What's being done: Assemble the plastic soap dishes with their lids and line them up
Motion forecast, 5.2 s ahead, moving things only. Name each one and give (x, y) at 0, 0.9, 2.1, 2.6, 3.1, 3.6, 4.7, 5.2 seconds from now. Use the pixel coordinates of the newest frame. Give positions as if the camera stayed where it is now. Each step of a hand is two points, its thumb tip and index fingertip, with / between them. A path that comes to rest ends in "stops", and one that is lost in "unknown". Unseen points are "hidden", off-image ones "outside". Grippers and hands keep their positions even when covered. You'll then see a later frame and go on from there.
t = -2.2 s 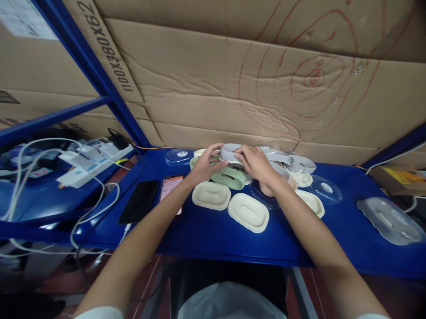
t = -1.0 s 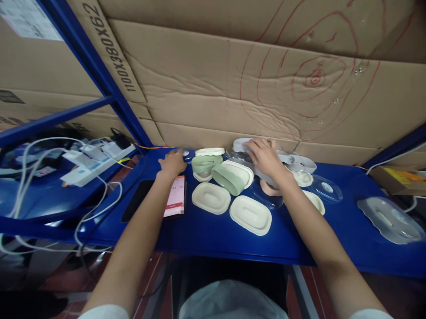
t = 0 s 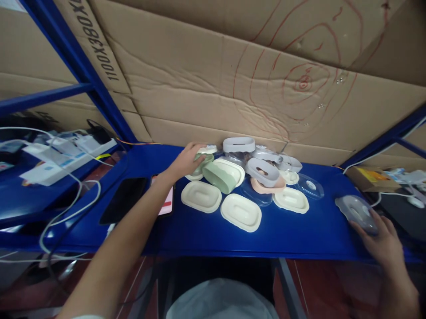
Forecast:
cream soap dish base: (230, 172) (230, 172) (230, 172) (230, 172) (253, 207) hidden (269, 222) (251, 222)
gray slotted soap dish tray: hidden (226, 155) (226, 155) (234, 157) (247, 155) (262, 163) (255, 164) (255, 164)
clear plastic lid: (357, 214) (252, 142) (237, 183) stops
left hand: (205, 157)/(208, 148) (222, 163)/(214, 135) (224, 161)/(214, 138) (230, 174)/(222, 144) (239, 187)/(244, 176) unknown
right hand: (354, 222)/(371, 205) (252, 152)/(247, 137) (236, 167)/(227, 151) (244, 163)/(235, 160) (255, 160)/(248, 160) (271, 173)/(266, 165) (271, 257)/(254, 246) (249, 245)/(247, 234)

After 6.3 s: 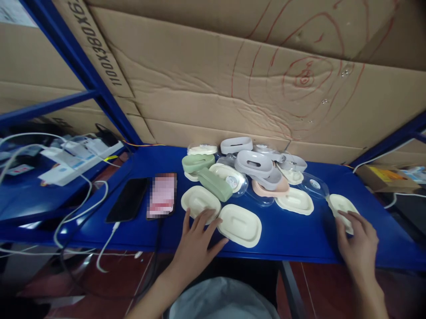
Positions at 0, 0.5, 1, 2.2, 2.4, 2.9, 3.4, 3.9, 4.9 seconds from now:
cream soap dish base: (200, 204) (214, 212) (225, 226) (219, 224) (219, 226) (213, 222) (216, 217) (213, 214) (198, 208)
cream soap dish base: (240, 225) (263, 221) (272, 222) (268, 222) (270, 225) (270, 225) (270, 225) (255, 222) (253, 222)
green slotted soap dish tray: (215, 184) (215, 184) (215, 184) (215, 184) (215, 184) (282, 207) (316, 230) (316, 230) (305, 230)
left hand: (224, 235)/(223, 221) (211, 240)/(222, 227) (214, 246)/(221, 237) (213, 241)/(216, 239) (213, 241)/(216, 238) (208, 238)/(212, 235) (206, 232)/(210, 224) (205, 229)/(208, 226) (239, 252)/(246, 236)
right hand: (335, 221)/(336, 213) (265, 240)/(257, 231) (273, 242)/(268, 226) (269, 238)/(266, 222) (236, 219)/(237, 194) (299, 208)/(297, 194) (336, 239)/(333, 225) (262, 240)/(257, 229) (301, 247)/(297, 232)

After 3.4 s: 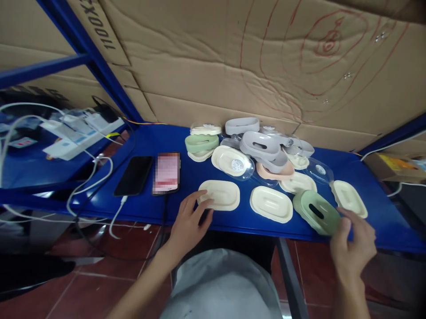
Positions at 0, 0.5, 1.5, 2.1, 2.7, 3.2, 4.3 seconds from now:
cream soap dish base: (219, 195) (217, 192) (199, 184) stops
cream soap dish base: (271, 204) (257, 202) (256, 201) (246, 202) (241, 198) (239, 190) (239, 190)
cream soap dish base: (298, 183) (298, 183) (298, 183) (296, 181) (307, 193) (269, 231) hidden
green slotted soap dish tray: (317, 212) (318, 212) (306, 211) (288, 208) (288, 208) (288, 208) (253, 222)
left hand: (208, 209)/(213, 202) (208, 206)/(211, 204) (240, 228)/(247, 214) (232, 220)/(238, 216) (232, 221)/(239, 214) (238, 239)/(247, 226) (241, 242)/(238, 217)
right hand: (335, 221)/(333, 208) (263, 219)/(258, 209) (299, 226)/(297, 213) (300, 195)/(297, 187) (310, 208)/(306, 200) (278, 253)/(269, 246) (263, 241)/(254, 236)

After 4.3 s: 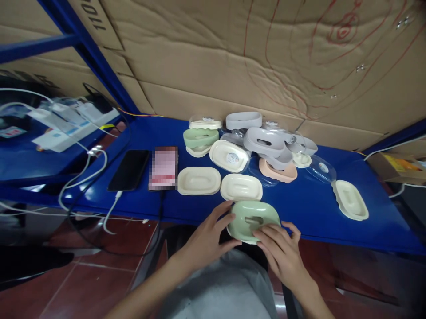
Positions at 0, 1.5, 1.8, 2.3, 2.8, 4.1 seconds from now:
green slotted soap dish tray: (254, 222) (238, 222) (234, 223) (235, 219) (235, 219) (163, 132)
clear plastic lid: (234, 158) (236, 220) (233, 221) (235, 218) (234, 217) (163, 126)
left hand: (240, 241)/(238, 215) (228, 239)/(223, 199) (227, 236)/(226, 202) (226, 233)/(227, 202) (225, 233)/(228, 202) (170, 143)/(167, 132)
right hand: (263, 241)/(253, 235) (250, 233)/(239, 203) (237, 235)/(227, 212) (230, 239)/(226, 213) (228, 237)/(223, 213) (270, 207)/(265, 195)

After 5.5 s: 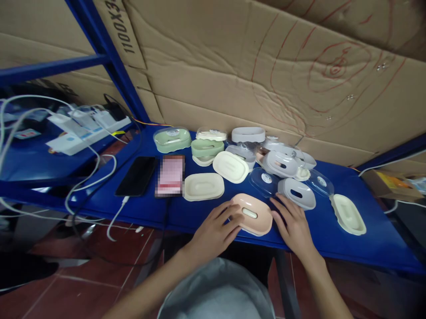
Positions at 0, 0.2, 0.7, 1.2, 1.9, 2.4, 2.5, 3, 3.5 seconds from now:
pink slotted soap dish tray: (250, 214) (249, 215) (247, 215) (246, 217) (248, 218) (248, 218) (245, 213) (164, 127) (172, 131)
clear plastic lid: (265, 182) (266, 181) (251, 209) (248, 215) (248, 215) (248, 217) (245, 212) (162, 120) (171, 125)
left hand: (239, 226)/(246, 220) (237, 228)/(243, 222) (235, 230)/(239, 207) (236, 233)/(241, 202) (236, 235)/(240, 204) (236, 235)/(238, 206) (232, 230)/(230, 201) (165, 141)/(142, 119) (172, 140)/(159, 120)
right hand: (274, 213)/(270, 198) (271, 204)/(270, 188) (275, 222)/(269, 206) (264, 235)/(257, 218) (266, 235)/(253, 227) (266, 236)/(264, 216) (268, 233)/(268, 211) (261, 228)/(257, 212) (261, 227)/(256, 215)

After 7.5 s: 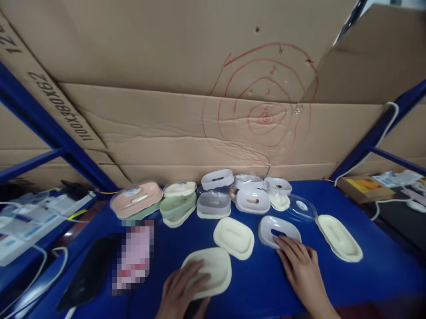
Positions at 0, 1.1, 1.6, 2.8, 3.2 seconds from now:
cream soap dish base: (207, 272) (219, 284) hidden hidden hidden
gray slotted soap dish tray: (279, 233) (262, 254) (219, 277) stops
clear plastic lid: (302, 207) (302, 207) (302, 207) hidden (280, 232)
left hand: (200, 293)/(210, 278) (205, 307)/(212, 275) stops
right hand: (282, 251)/(274, 237) (271, 281)/(265, 265) (226, 306)/(215, 286) unknown

